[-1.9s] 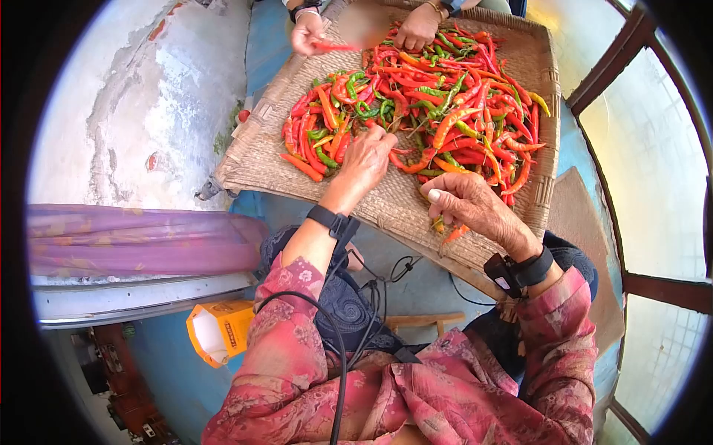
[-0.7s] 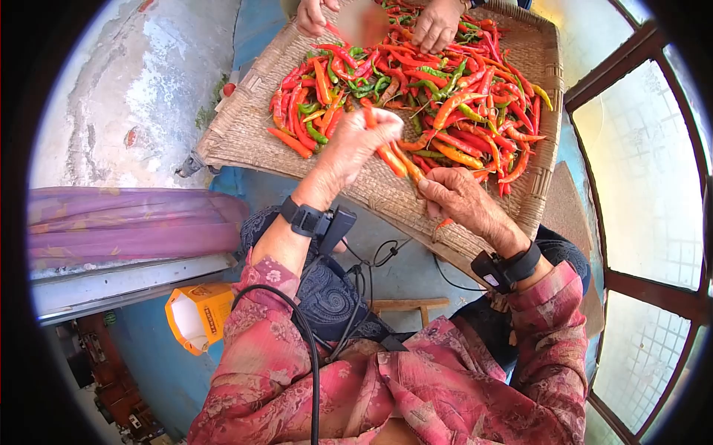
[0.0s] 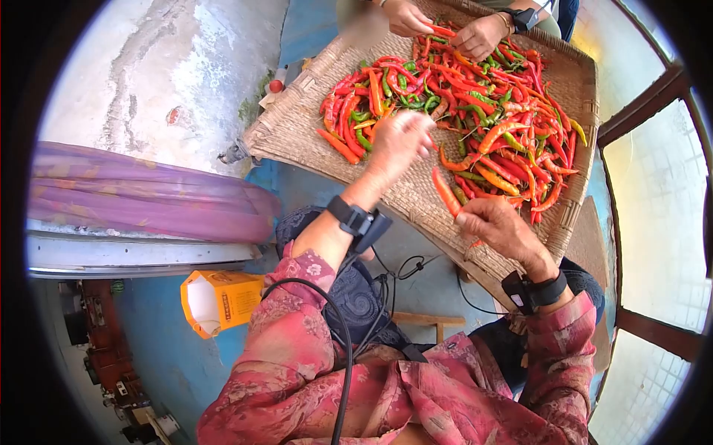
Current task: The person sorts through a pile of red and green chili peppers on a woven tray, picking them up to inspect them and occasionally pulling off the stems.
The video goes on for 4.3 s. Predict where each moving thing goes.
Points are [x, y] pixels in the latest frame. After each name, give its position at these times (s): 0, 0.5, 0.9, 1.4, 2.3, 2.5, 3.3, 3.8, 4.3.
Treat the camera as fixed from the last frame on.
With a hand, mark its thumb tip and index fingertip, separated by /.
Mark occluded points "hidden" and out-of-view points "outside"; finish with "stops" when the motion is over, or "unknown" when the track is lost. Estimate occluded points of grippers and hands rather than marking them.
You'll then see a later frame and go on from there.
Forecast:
orange-red chili: [446, 192] [547, 125] [547, 125] [547, 125] [547, 125] [547, 125] hidden hidden hidden
tapered orange chili: [375, 92] [386, 90] [484, 170] [473, 195] [530, 142] stops
yellow-green chili: hidden hidden [397, 113] [397, 113] [430, 120] [457, 165] [533, 121] stops
slim red chili: hidden hidden hidden hidden [406, 119] [427, 151] [450, 187] [507, 95] hidden
left hand: [429, 120]/[433, 127] [398, 124]/[394, 114] [461, 177]/[454, 162] [470, 184]/[456, 190] [428, 129]/[421, 124] [454, 160]/[452, 163] [439, 161]/[436, 145] [426, 149]/[416, 142] [462, 163]/[461, 167]
right hand: [459, 217]/[462, 226] [479, 195]/[465, 198] [477, 190]/[470, 192] [459, 211]/[463, 219] [484, 184]/[475, 176] [469, 192]/[465, 180] [465, 202]/[466, 206] [478, 196]/[468, 190] [457, 200]/[455, 200]

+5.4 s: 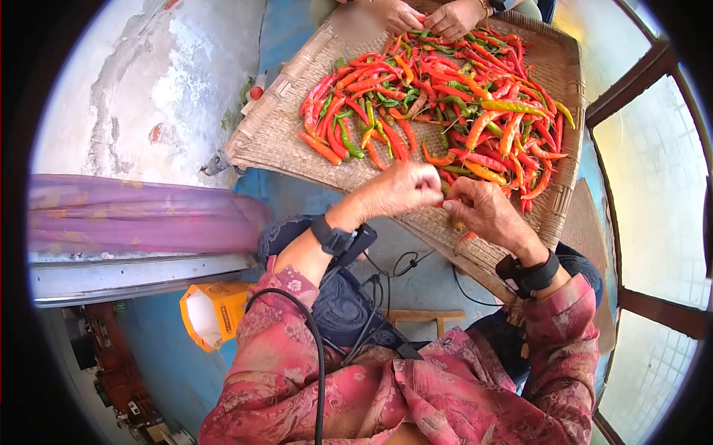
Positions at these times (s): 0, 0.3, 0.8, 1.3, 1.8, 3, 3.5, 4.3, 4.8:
thin red chili: [441, 201] [494, 111] hidden hidden hidden hidden hidden hidden hidden
long red chili: hidden hidden hidden [462, 84] [430, 65] stops
light green chili: hidden hidden [392, 136] [395, 152] [409, 131] [453, 139] [482, 94] stops
thin orange chili: hidden hidden [390, 164] [390, 164] [390, 164] [390, 164] [411, 146] [514, 130] [509, 136]
left hand: [437, 196]/[432, 192] [392, 158]/[407, 145] [436, 191]/[445, 182] [388, 145]/[397, 135] [426, 145]/[424, 133] [381, 115]/[379, 112] [404, 161]/[400, 155] [357, 137]/[331, 112] [401, 156]/[395, 142]
right hand: [448, 210]/[454, 202] [502, 138]/[490, 126] [448, 193]/[455, 201] [512, 122]/[495, 133] [465, 177]/[460, 165] [468, 170]/[458, 184] [448, 205]/[442, 194] [489, 150]/[471, 145] [445, 202]/[441, 196]

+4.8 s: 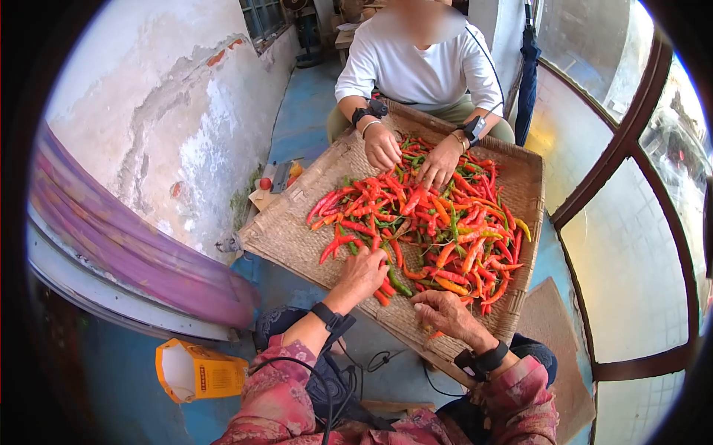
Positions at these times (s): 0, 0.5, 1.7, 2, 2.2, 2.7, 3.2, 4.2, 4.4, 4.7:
curled orange-red chili: hidden [416, 270] [468, 232] [468, 232] [468, 232] hidden hidden hidden hidden hidden
plump red chili: hidden hidden [389, 254] [389, 245] [409, 295] [465, 241] [468, 254] stops
curved red chili: hidden hidden [394, 288] [394, 288] [394, 288] [394, 288] [402, 285] [467, 230] [464, 222] hidden
left hand: [385, 269]/[382, 258] [409, 277]/[407, 270] [386, 269]/[382, 260] [383, 256]/[379, 248] [405, 294]/[407, 290] [381, 277]/[393, 269] [389, 271]/[397, 266] [372, 254]/[376, 251] [381, 265]/[385, 261] [387, 275]/[384, 260]
right hand: [417, 307]/[414, 303] [421, 290]/[421, 271] [415, 306]/[413, 300] [420, 304]/[419, 284] [416, 309]/[415, 287] [446, 270]/[434, 271] [417, 309]/[418, 298] [470, 247]/[455, 245] [425, 299]/[420, 293] [412, 312]/[412, 301]

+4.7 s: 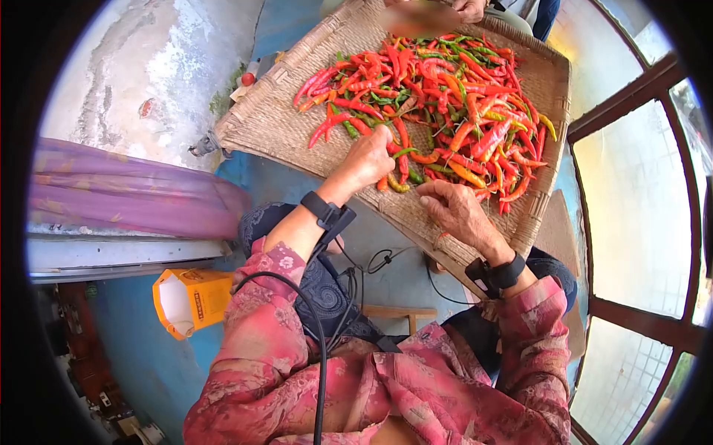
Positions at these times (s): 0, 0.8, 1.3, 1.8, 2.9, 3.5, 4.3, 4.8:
curved yellow-green chili: [393, 178] [482, 108] hidden hidden hidden hidden hidden hidden
wrinkled red chili: [403, 165] [399, 166] [415, 151] [476, 111] hidden hidden hidden hidden
long green chili: [413, 175] [413, 175] [413, 175] [413, 175] [414, 180] [424, 178] [500, 112] [500, 112]
bright red chili: hidden hidden hidden hidden hidden hidden [427, 195] [474, 92]
left hand: [390, 159]/[386, 141] [397, 151]/[408, 146] [418, 147]/[416, 132] [391, 156]/[392, 147] [406, 177]/[413, 171] [400, 165]/[396, 155] [420, 202]/[419, 194] [358, 138]/[362, 134]
right hand: [423, 202]/[422, 190] [482, 138]/[470, 139] [430, 177]/[433, 161] [484, 130]/[462, 137] [466, 164]/[455, 162] [442, 201]/[449, 202] [426, 202]/[431, 186] [496, 141]/[478, 126]

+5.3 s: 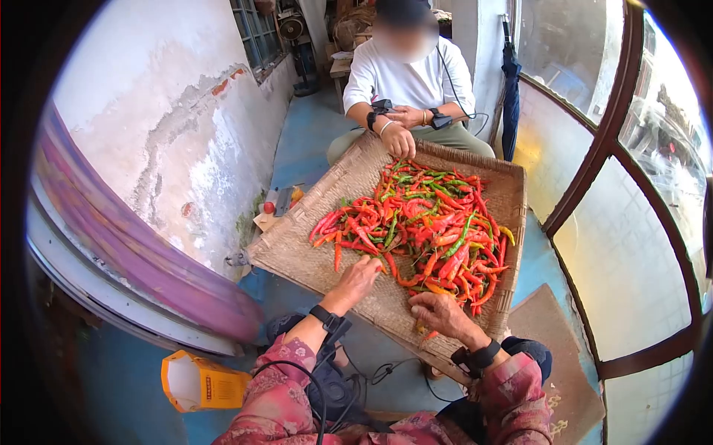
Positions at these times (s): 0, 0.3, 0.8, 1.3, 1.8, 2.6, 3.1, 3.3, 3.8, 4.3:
pointed red chili: hidden [388, 272] [423, 275] [415, 288] [429, 250] [423, 229] [423, 229] [423, 229] hidden hidden
green chili: hidden hidden hidden [406, 308] [403, 280] [436, 252] [477, 269] stops
large red chili: hidden hidden hidden hidden hidden hidden hidden hidden [394, 252] [432, 278]
left hand: [374, 274]/[376, 268] [405, 288]/[405, 287] [428, 294]/[428, 287] [415, 283]/[414, 284] [395, 255]/[397, 262] [386, 243]/[389, 238] [394, 225]/[387, 209] [387, 244]/[388, 228] [394, 284]/[394, 265] [417, 287]/[418, 265]
right hand: [415, 311]/[414, 303] [414, 307]/[414, 287] [417, 299]/[418, 300] [410, 307]/[416, 311] [434, 277]/[438, 284] [438, 266]/[431, 277] [424, 284]/[414, 288] [418, 296]/[412, 299] [414, 305]/[413, 306] [417, 287]/[417, 284]

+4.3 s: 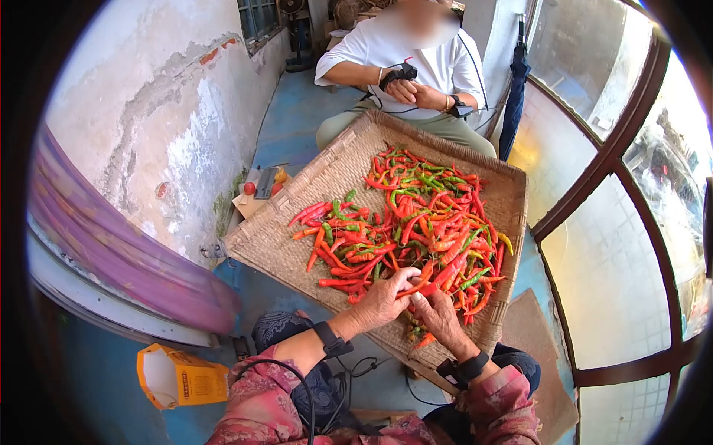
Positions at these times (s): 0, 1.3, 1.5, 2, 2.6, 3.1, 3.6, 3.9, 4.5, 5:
large red chili: [430, 287] [410, 288] [447, 238] hidden hidden hidden hidden hidden hidden hidden
slender orange-red chili: [418, 283] [374, 233] [381, 241] [426, 274] [439, 261] hidden hidden hidden hidden hidden
smooth red chili: hidden hidden hidden hidden hidden [383, 228] [412, 273] [402, 287] [451, 249] hidden
glossy red chili: hidden hidden hidden hidden hidden hidden hidden hidden [358, 227] [354, 249]
left hand: [413, 295]/[416, 272] [383, 253]/[380, 260] [381, 255]/[389, 266] [419, 289]/[430, 293] [387, 246]/[383, 241] [371, 239]/[369, 234] [411, 289]/[416, 276] [382, 247]/[383, 243] [367, 249]/[366, 238] [350, 223]/[345, 209]
right hand: [413, 297]/[412, 292] [424, 308]/[426, 318] [460, 267]/[444, 263] [409, 304]/[406, 310] [434, 283]/[427, 293] [407, 319]/[403, 317] [404, 305]/[405, 313] [408, 313]/[413, 319] [425, 292]/[419, 294] [411, 298]/[408, 301]

